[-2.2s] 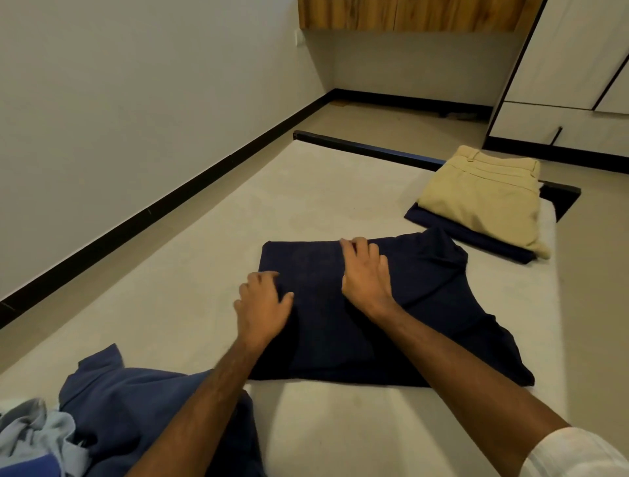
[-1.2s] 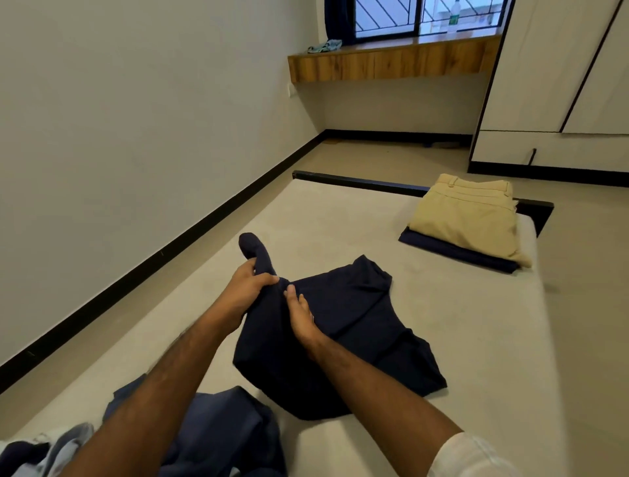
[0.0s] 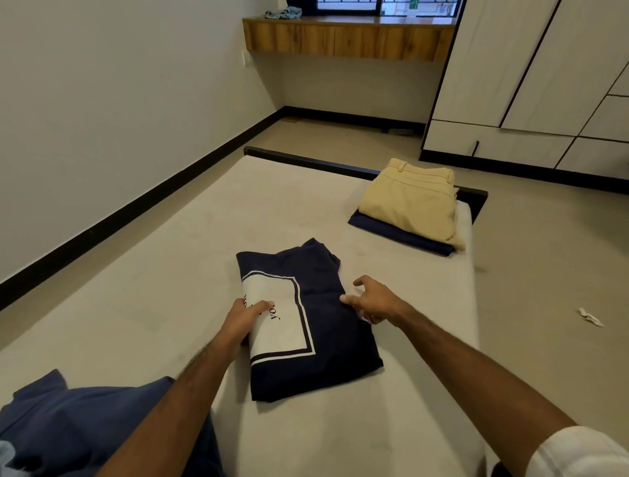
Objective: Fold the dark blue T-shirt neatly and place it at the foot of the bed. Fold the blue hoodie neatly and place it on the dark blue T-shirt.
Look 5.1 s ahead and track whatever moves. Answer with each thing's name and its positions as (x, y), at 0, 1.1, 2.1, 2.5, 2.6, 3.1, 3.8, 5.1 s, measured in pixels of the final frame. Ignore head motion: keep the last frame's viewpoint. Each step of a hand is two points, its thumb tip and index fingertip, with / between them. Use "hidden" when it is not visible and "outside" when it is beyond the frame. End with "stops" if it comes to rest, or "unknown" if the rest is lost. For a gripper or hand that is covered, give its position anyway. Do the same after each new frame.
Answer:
dark navy T-shirt with white print: (307, 320) (305, 314) (314, 173) (316, 194) stops
slate blue short-sleeved top: (84, 423) (84, 423) (84, 423) (84, 423) (84, 423) (84, 423) outside (130, 345)
left hand: (273, 301)/(257, 302) (257, 323)/(236, 304) (278, 175)/(267, 159) (283, 222)/(276, 206) (283, 229)/(277, 215) (231, 334)/(232, 319) outside/(8, 409) outside/(56, 232)
right hand: (342, 299)/(355, 286) (371, 273)/(365, 299) (343, 173)/(363, 161) (325, 224)/(331, 207) (323, 228)/(332, 212) (278, 329)/(287, 297) (130, 397)/(119, 401) unknown

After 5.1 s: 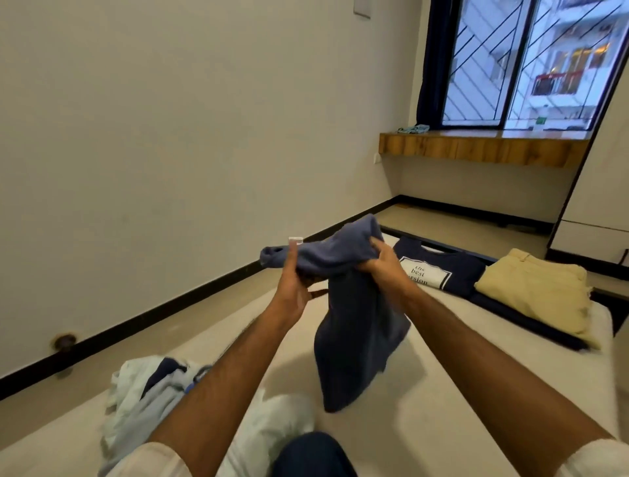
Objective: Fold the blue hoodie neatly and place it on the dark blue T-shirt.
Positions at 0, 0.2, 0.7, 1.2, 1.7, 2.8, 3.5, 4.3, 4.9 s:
slate blue short-sleeved top: (354, 310) (343, 280) (346, 322) (364, 307) (353, 306) (351, 272) (333, 291) (350, 246) (356, 180)
left hand: (300, 240)/(314, 250) (300, 229)/(304, 230) (311, 225)/(323, 228) (335, 275)/(339, 250) (327, 217)/(315, 220) (349, 164)/(340, 127) (302, 165)/(305, 166) (255, 161)/(264, 162) (205, 15)/(221, 4)

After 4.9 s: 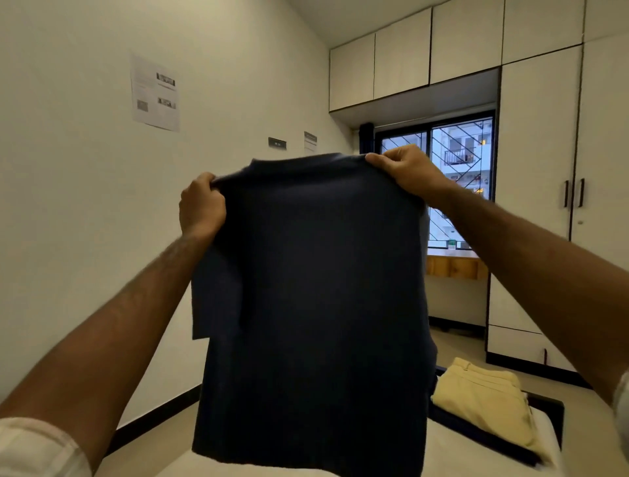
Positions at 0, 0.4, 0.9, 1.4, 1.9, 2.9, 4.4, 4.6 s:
slate blue short-sleeved top: (319, 315) (325, 329) (350, 444) (358, 475) outside (354, 439) (402, 421) (400, 363)
left hand: (206, 194)/(217, 186) (241, 203)/(248, 202) (313, 346)/(315, 347) (322, 375)/(319, 375) outside (336, 443)/(354, 428) (299, 286)/(319, 280) (327, 270)/(340, 255)
right hand: (366, 156)/(374, 178) (390, 176)/(382, 194) (409, 368)/(412, 368) (438, 401)/(440, 399) (444, 456)/(447, 434) (468, 429)/(456, 420) (472, 301)/(468, 298) (504, 270)/(491, 260)

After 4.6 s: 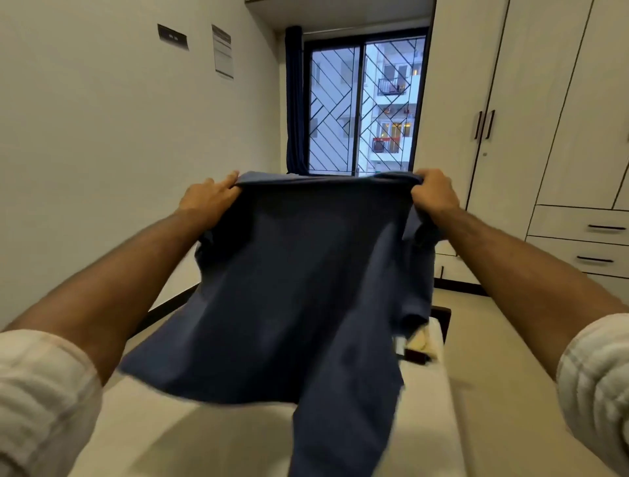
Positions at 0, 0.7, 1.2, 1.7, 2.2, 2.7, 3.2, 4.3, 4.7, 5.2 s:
slate blue short-sleeved top: (310, 300) (309, 359) (279, 412) (299, 399) (305, 395) (306, 395) (300, 394) (300, 394) (299, 395) (306, 393)
left hand: (224, 201)/(241, 181) (158, 326)/(176, 311) (120, 437)/(129, 438) (207, 397)/(211, 375) outside/(309, 439) (258, 459)/(276, 414) (258, 470)/(269, 415) outside/(378, 452) outside/(381, 451) (322, 388)/(335, 398)
right hand: (419, 195)/(408, 186) (386, 412)/(364, 407) outside (374, 389)/(379, 368) (390, 476)/(396, 468) outside/(408, 475) (379, 414)/(380, 405) (380, 371)/(377, 377) (371, 371)/(371, 371) (358, 383)/(348, 379)

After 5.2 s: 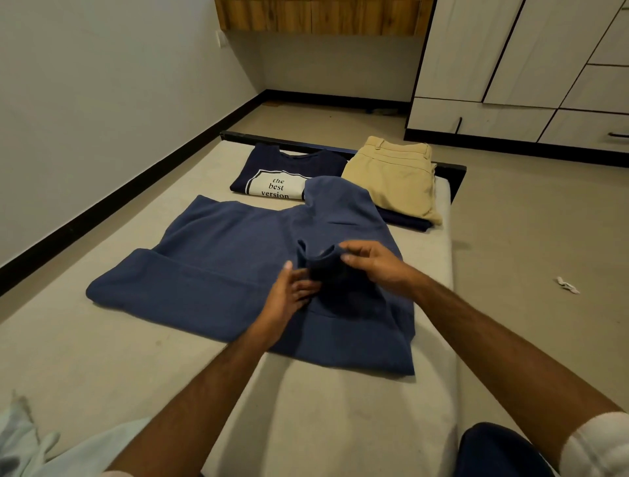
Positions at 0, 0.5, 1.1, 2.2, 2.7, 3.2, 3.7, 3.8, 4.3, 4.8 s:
slate blue short-sleeved top: (275, 273) (274, 270) (272, 270) (259, 282) (259, 282) (243, 310) (252, 309) (253, 306) (250, 306) (257, 311)
left hand: (298, 265)/(315, 274) (279, 291)/(286, 280) (288, 284)/(291, 275) (152, 313)/(163, 265) (115, 349)/(130, 302) (134, 353)/(143, 319) (299, 341)/(283, 344) (294, 339)/(277, 341) (295, 360)/(303, 324) (303, 339)/(295, 304)
right hand: (342, 259)/(329, 254) (362, 322)/(337, 313) (368, 304)/(357, 306) (253, 340)/(217, 309) (244, 368)/(191, 350) (298, 340)/(288, 316) (368, 314)/(383, 312) (360, 318)/(377, 312) (367, 346)/(385, 308) (384, 301)/(396, 307)

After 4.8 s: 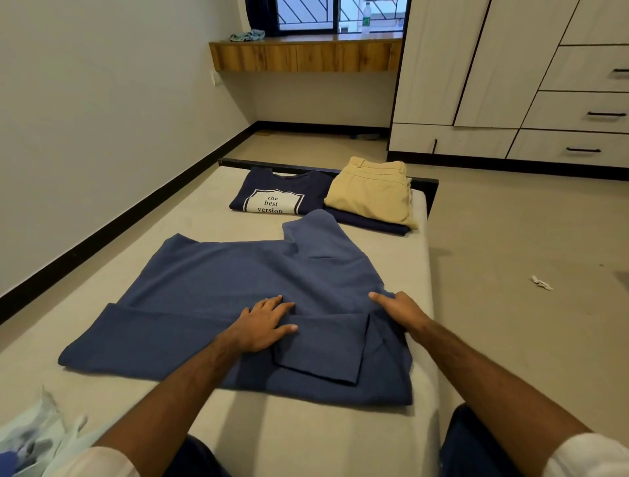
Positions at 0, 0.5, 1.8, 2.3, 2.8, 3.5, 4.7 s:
slate blue short-sleeved top: (258, 310) (255, 319) (264, 313) (270, 306) (270, 310) (269, 312) (257, 332)
left hand: (299, 327)/(291, 301) (311, 284)/(297, 268) (158, 242)/(151, 243) (180, 248)/(178, 242) (206, 256)/(218, 236) (188, 248)/(186, 247) (146, 299)/(149, 290)
right hand: (368, 292)/(381, 299) (349, 255)/(363, 260) (285, 248)/(297, 245) (304, 251)/(319, 238) (331, 236)/(328, 228) (328, 226)/(318, 219) (313, 320)/(273, 310)

